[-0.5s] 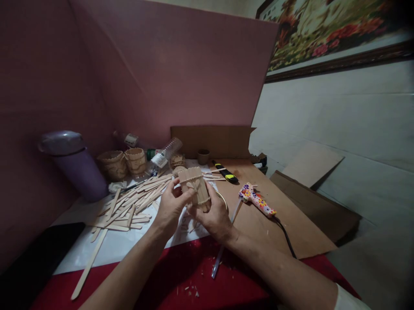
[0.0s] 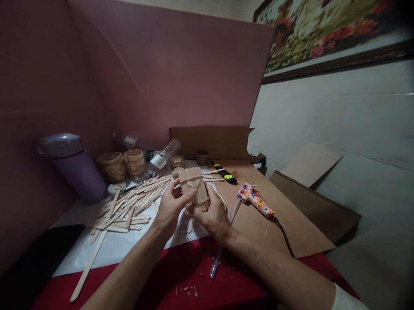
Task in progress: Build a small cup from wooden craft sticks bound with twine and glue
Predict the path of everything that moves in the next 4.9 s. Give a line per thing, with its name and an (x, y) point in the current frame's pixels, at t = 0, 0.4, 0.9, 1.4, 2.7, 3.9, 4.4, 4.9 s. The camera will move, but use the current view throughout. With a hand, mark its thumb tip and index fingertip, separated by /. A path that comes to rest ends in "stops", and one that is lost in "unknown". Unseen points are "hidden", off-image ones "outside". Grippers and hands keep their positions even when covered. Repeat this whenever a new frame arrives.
wooden craft stick cup bound with twine: (194, 187) (194, 187) (192, 188) (193, 189) (173, 178) (136, 169) (137, 169) (156, 174)
left hand: (196, 189)/(187, 178) (190, 186)/(187, 179) (193, 188)/(187, 179) (190, 184)/(191, 178) (182, 182)/(173, 176) (150, 174)/(129, 174) (150, 174)/(131, 173) (163, 178)/(148, 175)
right hand: (188, 206)/(197, 180) (189, 207)/(195, 184) (189, 209)/(194, 183) (189, 207)/(196, 183) (228, 185)/(226, 190) (173, 213)/(170, 213) (172, 217)/(168, 210) (187, 199)/(188, 203)

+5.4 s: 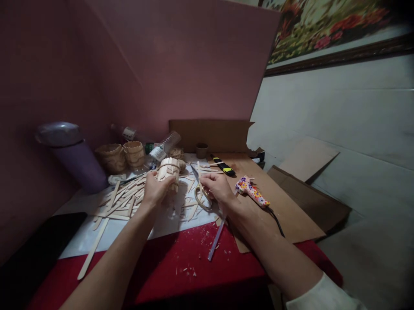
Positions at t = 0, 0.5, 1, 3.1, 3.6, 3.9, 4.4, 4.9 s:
wooden craft stick cup bound with twine: (169, 173) (174, 175) (174, 175) (178, 175) (178, 176) (179, 178) stops
short wooden stick offcut: (199, 171) (201, 176) (204, 179) hidden hidden hidden hidden hidden
wooden craft stick: hidden hidden hidden hidden hidden hidden (207, 170) (211, 162)
right hand: (200, 180)/(201, 184) (204, 182)/(199, 182) (206, 178)/(208, 184) (222, 169)/(220, 172) (209, 177)/(209, 170) (210, 179)/(210, 172) (210, 181)/(211, 175) (213, 172)/(215, 174)

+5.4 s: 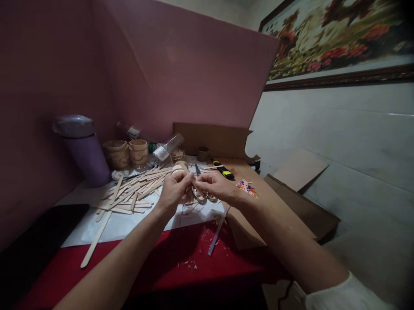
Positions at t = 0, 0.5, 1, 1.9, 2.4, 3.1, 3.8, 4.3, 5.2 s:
gold-handled scissors: (200, 184) (200, 184) (200, 184) (200, 184) (200, 184) (200, 184) (200, 184) (208, 176) (201, 190)
floral hot glue gun: (246, 188) hidden hidden (254, 182) (224, 172) (241, 182) (250, 190) stops
wooden craft stick: (195, 177) (201, 171) (198, 195) (188, 193) (188, 194) (183, 186) (184, 190) (179, 189) (182, 191)
left hand: (198, 173)/(192, 184) (194, 170)/(189, 178) (210, 188)/(206, 196) (198, 177)/(195, 184) (192, 178)/(192, 181) (187, 174)/(186, 178) (187, 175)/(186, 179) (183, 171)/(184, 177) (186, 169)/(185, 180)
right hand: (194, 187)/(200, 194) (212, 168)/(215, 174) (221, 166)/(222, 174) (250, 186)/(251, 191) (218, 178)/(219, 192) (242, 187)/(240, 188) (211, 187)/(211, 188) (199, 179)/(203, 173) (207, 191)/(192, 200)

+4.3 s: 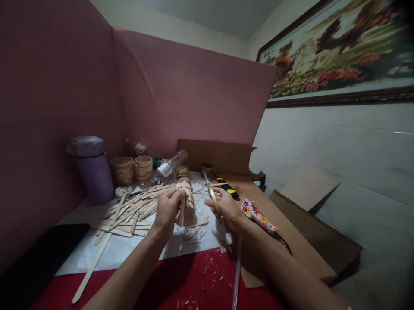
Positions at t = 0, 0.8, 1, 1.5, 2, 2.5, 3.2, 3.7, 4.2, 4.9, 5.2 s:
gold-handled scissors: (212, 195) (206, 214) (206, 214) (205, 214) (205, 215) (205, 217) (204, 213) (209, 212) (205, 212) (204, 215) (203, 216)
wooden craft stick: (182, 210) (187, 213) (187, 213) (186, 213) (186, 214) (186, 216) (185, 214) (189, 219) (186, 217) stops
left hand: (187, 192)/(188, 197) (191, 190)/(189, 202) (192, 189)/(191, 201) (193, 189)/(190, 203) (195, 189)/(190, 204) (196, 190)/(190, 205) (196, 190)/(188, 205) (199, 193)/(193, 209) (200, 192)/(193, 207) (198, 192)/(190, 207) (200, 191)/(189, 206)
right hand: (203, 198)/(208, 191) (212, 218)/(196, 224) (212, 218)/(197, 223) (210, 222)/(194, 224) (209, 221)/(195, 227) (201, 227)/(196, 230) (206, 219)/(196, 227) (213, 215)/(200, 222) (202, 216)/(196, 222) (191, 227)/(195, 224) (190, 227)/(196, 225)

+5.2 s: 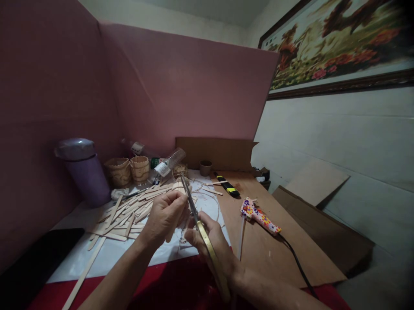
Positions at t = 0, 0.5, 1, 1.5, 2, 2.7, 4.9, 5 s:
wooden craft stick: (175, 222) (174, 222) (173, 219) (173, 219) (174, 218) (177, 211) hidden hidden
left hand: (192, 194)/(182, 209) (192, 193)/(180, 209) (191, 193)/(180, 208) (190, 193)/(180, 207) (192, 194)/(181, 208) (183, 191)/(181, 201) (198, 172)/(198, 168) (198, 173)/(198, 169)
right hand: (181, 233)/(190, 229) (179, 230)/(188, 228) (177, 229)/(184, 225) (184, 227)/(185, 223) (187, 224)/(186, 224) unknown

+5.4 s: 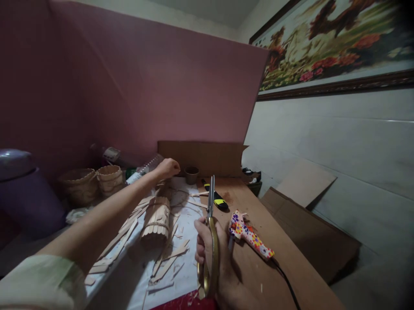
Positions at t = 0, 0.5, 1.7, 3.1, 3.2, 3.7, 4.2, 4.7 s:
gold-handled scissors: (210, 219) (208, 220) (207, 222) (169, 262) (169, 261) (169, 260) (168, 263) (166, 269)
tiny wooden stick piece: hidden (179, 211) (178, 248) (146, 220) (147, 220) (146, 225) (147, 226) (149, 227)
left hand: (181, 171)/(181, 173) (181, 210)/(178, 211) (186, 252)/(178, 263) (149, 221)/(150, 236) (149, 222)/(150, 237) (151, 227)/(146, 246) (153, 226)/(145, 246) (155, 227)/(146, 245)
right hand: (195, 220)/(198, 223) (190, 226)/(196, 218) (181, 241)/(193, 221) (166, 293)/(157, 263) (165, 292)/(157, 262) (161, 291)/(155, 260) (158, 297)/(155, 262) (148, 308)/(156, 268)

